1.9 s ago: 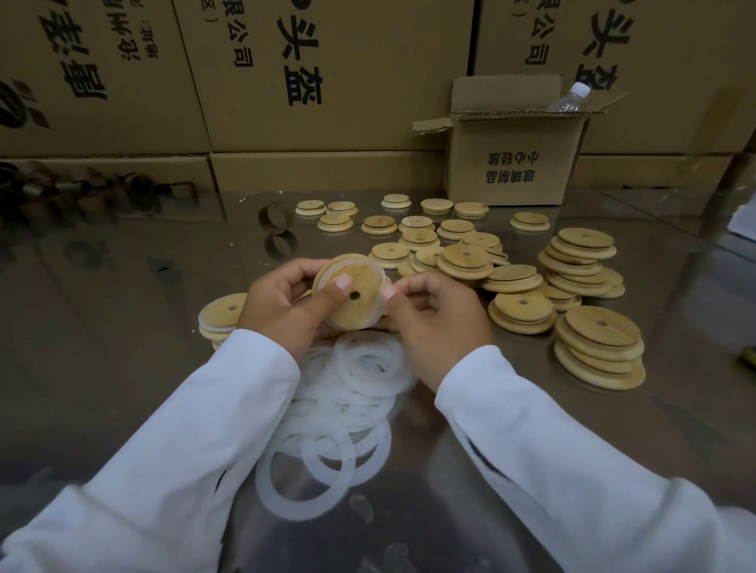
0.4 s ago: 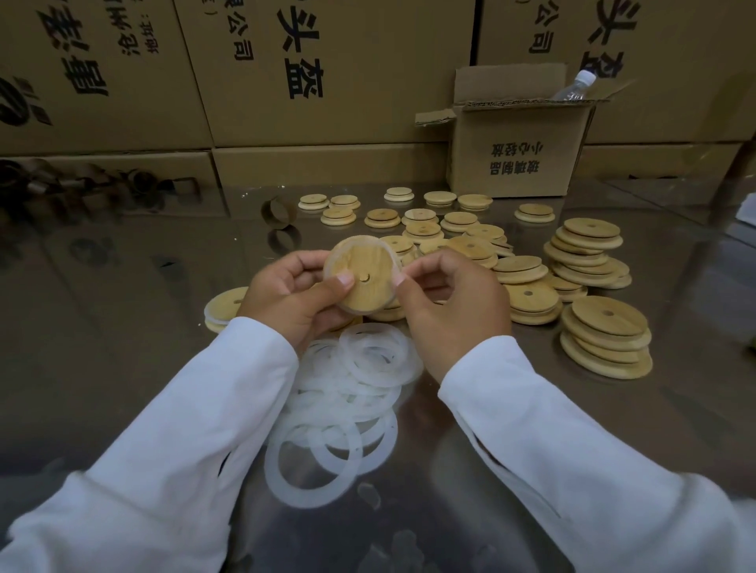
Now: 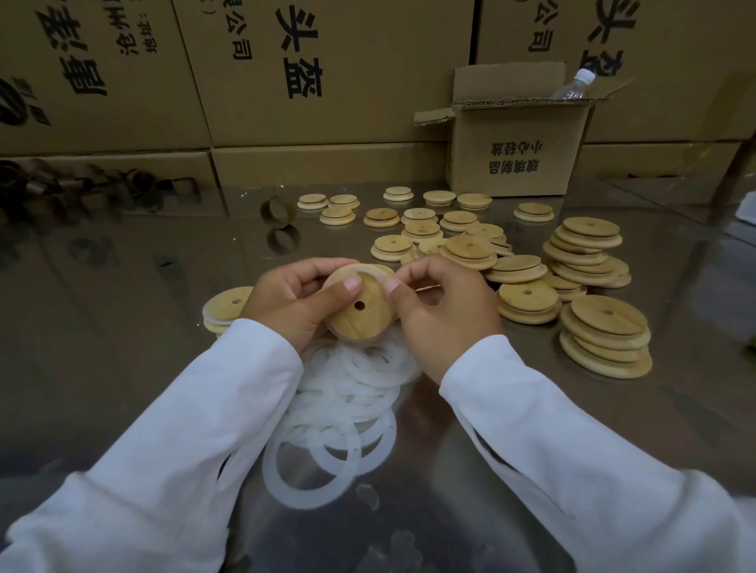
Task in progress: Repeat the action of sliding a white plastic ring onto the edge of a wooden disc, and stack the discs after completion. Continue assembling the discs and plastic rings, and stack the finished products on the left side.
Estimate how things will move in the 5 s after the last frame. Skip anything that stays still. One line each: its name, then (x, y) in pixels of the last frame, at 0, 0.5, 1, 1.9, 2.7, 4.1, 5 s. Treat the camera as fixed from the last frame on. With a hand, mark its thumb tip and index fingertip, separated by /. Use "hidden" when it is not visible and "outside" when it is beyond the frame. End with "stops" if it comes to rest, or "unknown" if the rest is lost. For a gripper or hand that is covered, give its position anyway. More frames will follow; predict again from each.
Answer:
wooden disc with hole: (359, 305) (364, 306) (358, 301) (354, 299) (228, 277) (232, 292) (232, 292)
white plastic ring: (360, 304) (365, 301) (360, 300) (358, 299) (225, 277) (232, 296) (232, 296)
wooden disc with hole: hidden hidden hidden hidden (429, 287) (329, 275) (343, 290)
white plastic ring: (378, 356) (378, 356) (378, 356) (378, 356) (378, 356) (378, 356) (355, 293)
left hand: (358, 287)/(365, 267) (367, 288)/(369, 266) (361, 282)/(363, 264) (354, 280)/(356, 263) (205, 257)/(196, 255) (310, 253)/(328, 260) (314, 242)/(347, 261)
right hand: (382, 274)/(385, 287) (394, 274)/(391, 285) (387, 276)/(386, 282) (386, 293)/(389, 283) (416, 297)/(410, 252) (405, 306)/(407, 298) (379, 271)/(380, 273)

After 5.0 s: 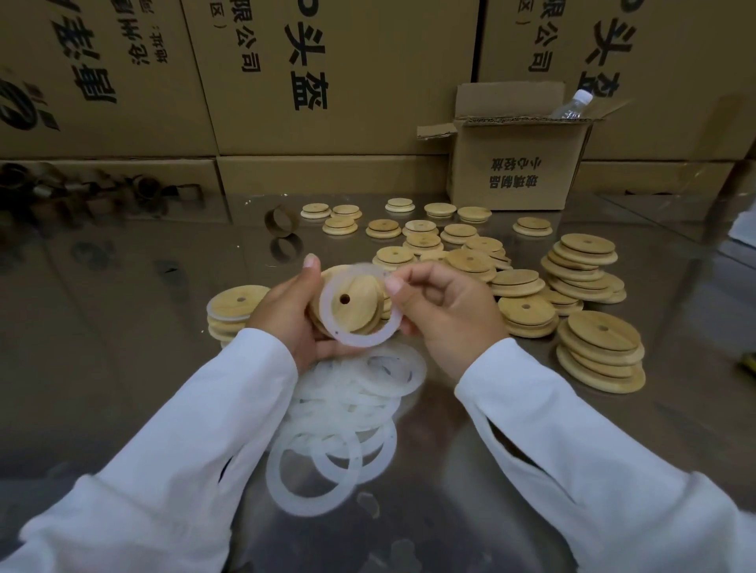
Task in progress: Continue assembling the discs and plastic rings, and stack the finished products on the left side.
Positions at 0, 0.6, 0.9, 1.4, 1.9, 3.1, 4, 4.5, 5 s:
wooden disc with hole: (346, 301) (381, 337) (372, 324) (366, 307) (368, 302) (375, 313) (375, 311) stops
white plastic ring: (360, 306) (377, 326) (372, 316) (366, 304) (368, 297) (375, 311) stops
left hand: (320, 254)/(350, 273) (380, 325)/(384, 295) (369, 311)/(372, 287) (362, 297)/(364, 275) (359, 296)/(353, 268) (368, 302)/(367, 284) (371, 308)/(365, 293) (373, 307)/(364, 299) (365, 307)/(361, 293)
right hand: (382, 284)/(383, 286) (390, 295)/(391, 301) (391, 291)/(392, 295) (392, 289)/(394, 295) (394, 285)/(393, 292) (392, 281)/(398, 291) (396, 281)/(400, 289) (407, 286)/(407, 295) (396, 283)/(402, 300)

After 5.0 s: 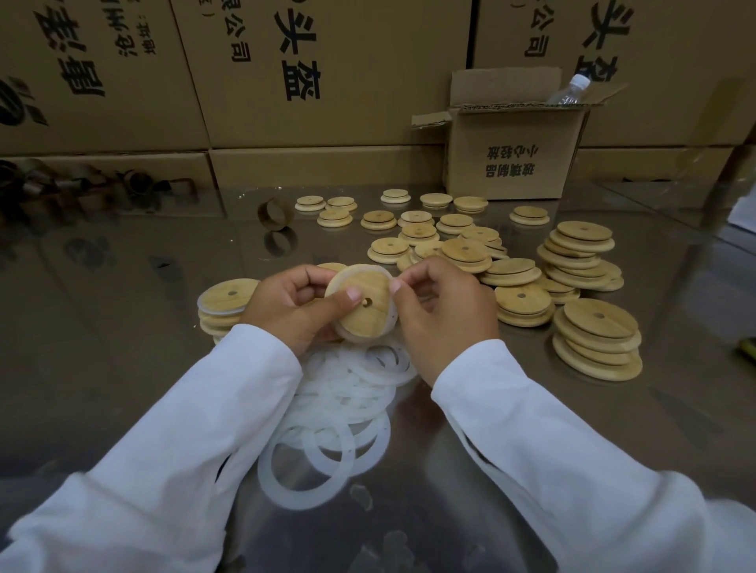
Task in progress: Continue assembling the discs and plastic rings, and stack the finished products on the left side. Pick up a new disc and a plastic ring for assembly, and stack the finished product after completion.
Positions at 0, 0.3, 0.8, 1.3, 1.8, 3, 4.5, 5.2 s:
wooden disc with hole: (361, 302) (352, 311) (356, 307) (360, 307) (358, 307) (350, 295) (226, 281) (226, 281)
white plastic ring: (363, 302) (353, 310) (358, 306) (360, 308) (359, 306) (352, 296) (226, 284) (226, 284)
wooden disc with hole: hidden (370, 274) (370, 274) (370, 274) (370, 274) hidden (401, 298) (347, 298)
left hand: (357, 298)/(353, 284) (356, 294)/(361, 283) (364, 291)/(364, 276) (358, 297)/(357, 276) (360, 299)/(356, 277) (348, 290)/(345, 269) (319, 256)/(316, 240) (350, 277)/(348, 283)
right hand: (388, 273)/(394, 291) (377, 285)/(380, 294) (390, 279)/(395, 292) (380, 272)/(389, 293) (388, 280)/(394, 295) (383, 287)/(380, 289) (365, 299)/(395, 277) (325, 339)/(332, 237)

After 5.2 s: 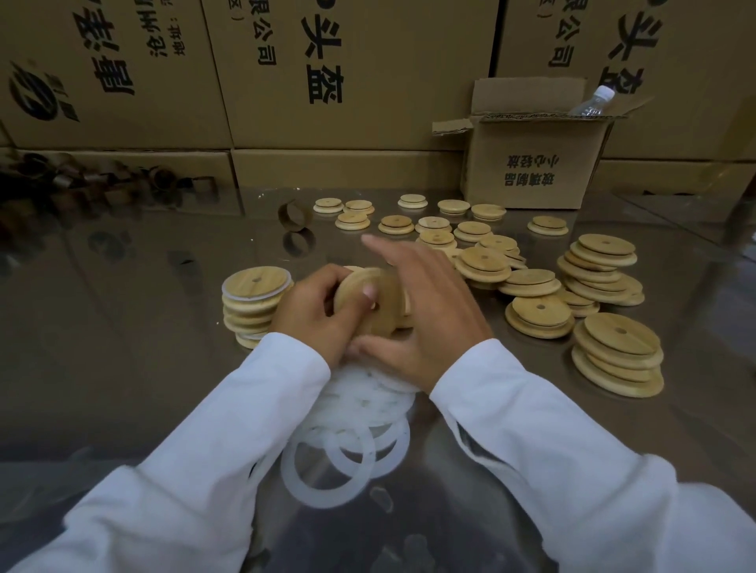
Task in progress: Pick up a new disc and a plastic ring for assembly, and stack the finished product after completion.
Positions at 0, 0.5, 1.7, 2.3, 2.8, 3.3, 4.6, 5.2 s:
wooden disc with hole: (370, 302) (356, 288) (363, 297) (377, 298) (378, 297) (386, 306) (370, 297) (366, 290)
white plastic ring: (403, 365) (404, 365) (394, 265) (375, 293) (376, 290) (387, 293) (369, 293) (364, 287)
left hand: (374, 282)/(372, 288) (351, 265)/(351, 276) (354, 273)/(374, 281) (365, 278)/(384, 269) (360, 274)/(384, 269) (369, 280)/(390, 278) (362, 279)/(369, 271) (354, 270)/(364, 268)
right hand: (348, 342)/(359, 243) (384, 346)/(389, 342) (413, 255)/(410, 260) (400, 267)/(401, 279) (400, 266)/(401, 274) (414, 269)/(411, 277) (402, 275)/(400, 282) (399, 273)/(398, 282)

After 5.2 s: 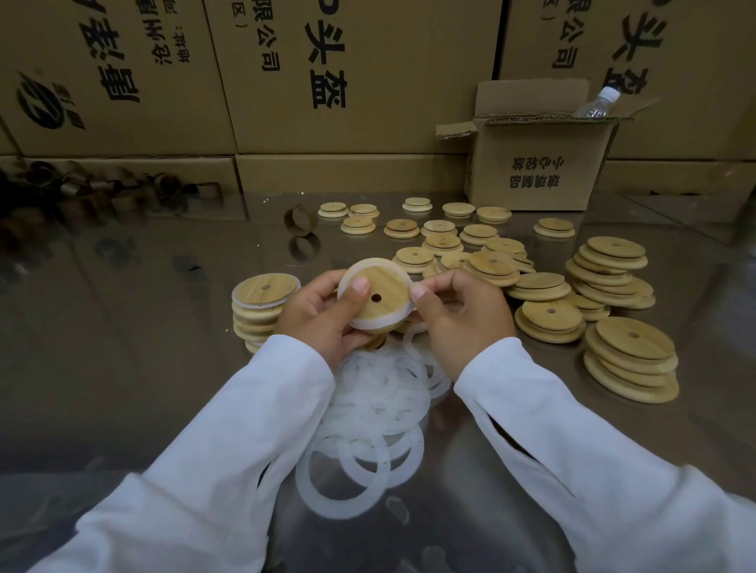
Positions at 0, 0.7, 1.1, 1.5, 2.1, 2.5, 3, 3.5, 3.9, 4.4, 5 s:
wooden disc with hole: (376, 297) (376, 291) (367, 291) (371, 288) (387, 307) (388, 301) (382, 296) (382, 294) (375, 287) (375, 290) (286, 238)
white plastic ring: (376, 294) (376, 289) (367, 290) (371, 287) (387, 307) (390, 301) (383, 296) (385, 294) (376, 288) (377, 291) (285, 238)
left hand: (363, 277)/(374, 274) (362, 279)/(370, 274) (352, 277)/(366, 274) (360, 276)/(367, 271) (382, 296)/(386, 286) (379, 290)/(384, 280) (374, 288)/(376, 277) (371, 286)/(375, 277) (364, 281)/(369, 272) (365, 281)/(371, 272) (275, 228)/(258, 219)
right hand: (409, 279)/(409, 288) (403, 284)/(407, 297) (397, 294)/(394, 304) (399, 284)/(403, 291) (418, 285)/(415, 293) (426, 279)/(422, 288) (414, 276)/(416, 286) (423, 277)/(420, 289) (407, 278)/(406, 282) (406, 290)/(405, 295) (445, 297)/(442, 282)

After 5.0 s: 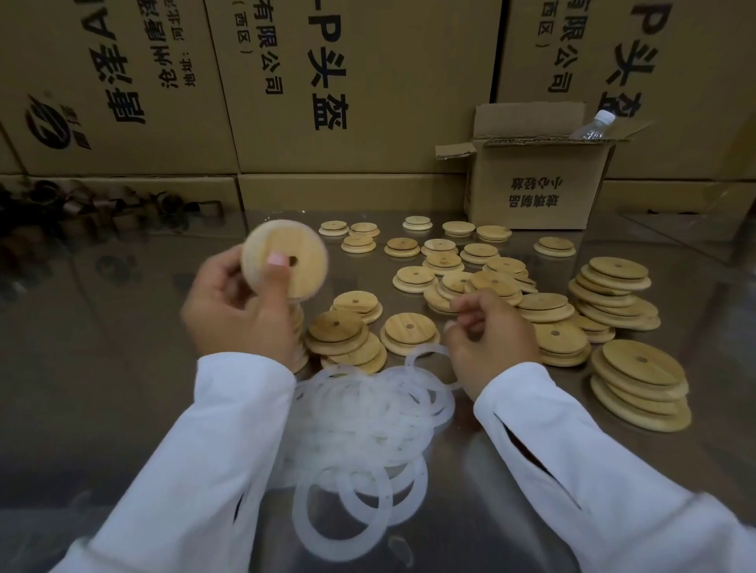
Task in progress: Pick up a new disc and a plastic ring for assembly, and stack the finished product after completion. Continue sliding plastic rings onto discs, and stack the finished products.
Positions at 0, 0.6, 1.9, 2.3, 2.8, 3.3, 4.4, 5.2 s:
wooden disc with hole: (286, 260) (262, 296) stops
white plastic ring: (285, 260) (262, 300) stops
wooden disc with hole: (409, 330) (409, 330) (378, 318) (370, 315) (399, 330) (402, 334) (393, 325) (393, 344)
white plastic ring: (435, 367) (435, 367) (435, 367) (444, 353) (407, 328) (404, 331) (399, 322) (397, 345)
left hand: (275, 250)/(258, 241) (245, 286)/(233, 292) (367, 304)/(378, 306) (356, 302)/(369, 302) (368, 296)/(393, 303) (381, 307)/(407, 308) (372, 301)/(395, 298) (397, 332)/(404, 319)
right hand: (447, 318)/(444, 303) (422, 326)/(418, 288) (441, 335)/(443, 306) (444, 325)/(446, 331) (424, 307)/(427, 310) (421, 306)/(426, 316) (426, 304)/(426, 317) (416, 311)/(418, 322)

